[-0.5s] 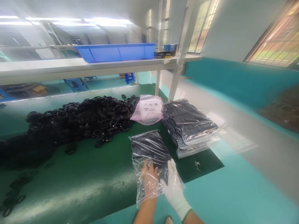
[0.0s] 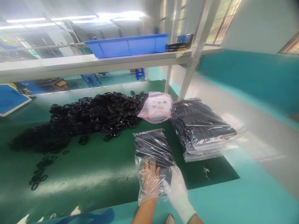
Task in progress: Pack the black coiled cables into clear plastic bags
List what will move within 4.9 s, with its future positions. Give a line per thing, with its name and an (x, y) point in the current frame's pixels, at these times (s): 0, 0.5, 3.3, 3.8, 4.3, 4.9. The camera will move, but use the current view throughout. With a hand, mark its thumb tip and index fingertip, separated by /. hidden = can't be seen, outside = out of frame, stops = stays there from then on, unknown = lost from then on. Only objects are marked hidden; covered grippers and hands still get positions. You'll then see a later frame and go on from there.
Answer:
clear plastic bag of black cables: (155, 163) (157, 162) (153, 161) (153, 161) (151, 160) (151, 158)
left hand: (156, 169)/(155, 161) (155, 167)/(155, 159) (95, 175)/(98, 174) (106, 155)/(110, 155) (149, 204)/(152, 190) (152, 164)/(149, 156)
right hand: (169, 181)/(171, 168) (169, 176)/(159, 160) unknown

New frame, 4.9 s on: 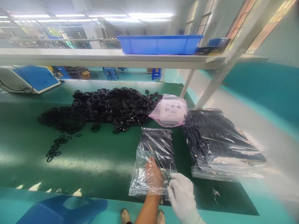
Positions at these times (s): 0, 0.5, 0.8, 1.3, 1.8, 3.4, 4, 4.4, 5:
left hand: (155, 167)/(154, 158) (156, 166)/(157, 161) (157, 164)/(159, 161) (158, 163)/(156, 158) (159, 169)/(157, 163) unknown
right hand: (172, 186)/(171, 189) (178, 190)/(168, 180) (176, 164)/(169, 158) (165, 156)/(161, 151) (166, 157)/(162, 152) (168, 181)/(166, 177) (180, 193)/(172, 194) (168, 162)/(159, 155) (171, 170)/(160, 158)

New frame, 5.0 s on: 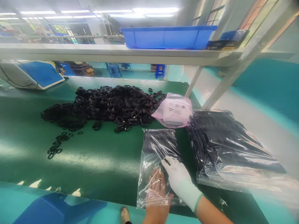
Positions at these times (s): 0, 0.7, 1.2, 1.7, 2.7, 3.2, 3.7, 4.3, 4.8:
stack of black coiled cables: hidden hidden hidden hidden (111, 144) (113, 147) (104, 148) stops
left hand: (170, 194)/(167, 175) (180, 218)/(178, 194) (141, 223)/(144, 212) (105, 149)/(106, 146) (102, 141)/(110, 139) (106, 149)/(109, 151) (89, 148)/(102, 142) (97, 156)/(106, 140) (98, 155)/(105, 141)
right hand: (175, 174)/(163, 161) (167, 178)/(165, 173) unknown

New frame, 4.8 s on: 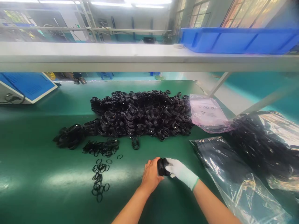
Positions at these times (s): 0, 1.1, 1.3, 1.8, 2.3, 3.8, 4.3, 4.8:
stack of black coiled cables: (163, 167) (163, 167) (162, 168) (162, 166) (160, 167) (159, 167) stops
small bunch of black coiled cables: hidden hidden hidden hidden hidden hidden (129, 112) (142, 160)
left hand: (161, 178)/(160, 159) (155, 176)/(153, 176) (160, 181)/(158, 181) (160, 181)/(159, 180) (160, 180)/(159, 180) (157, 169)/(153, 172) (126, 115)/(131, 112) (144, 156)/(141, 158)
right hand: (166, 168)/(163, 161) (164, 169)/(163, 164) (164, 169)/(163, 163) (161, 172)/(163, 164) unknown

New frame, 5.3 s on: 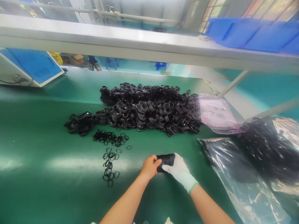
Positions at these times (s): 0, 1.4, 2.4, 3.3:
clear plastic bag of black cables: (239, 177) (239, 177) (239, 177) (276, 185)
stack of black coiled cables: (166, 162) (164, 163) (163, 158) outside
left hand: (160, 160)/(157, 164) (163, 178)/(160, 157) (160, 166)/(158, 154) (262, 212)/(260, 214)
right hand: (164, 166)/(172, 156) (161, 169)/(176, 153) (162, 166)/(174, 150) outside/(271, 212)

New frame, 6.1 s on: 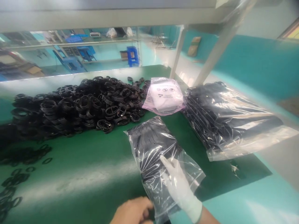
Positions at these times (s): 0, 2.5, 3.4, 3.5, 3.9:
stack of black coiled cables: (156, 167) (150, 161) (145, 158) stops
right hand: (167, 173)/(163, 158) (154, 180)/(150, 175) (139, 178)/(136, 172) (141, 178)/(138, 173) (147, 179)/(143, 171)

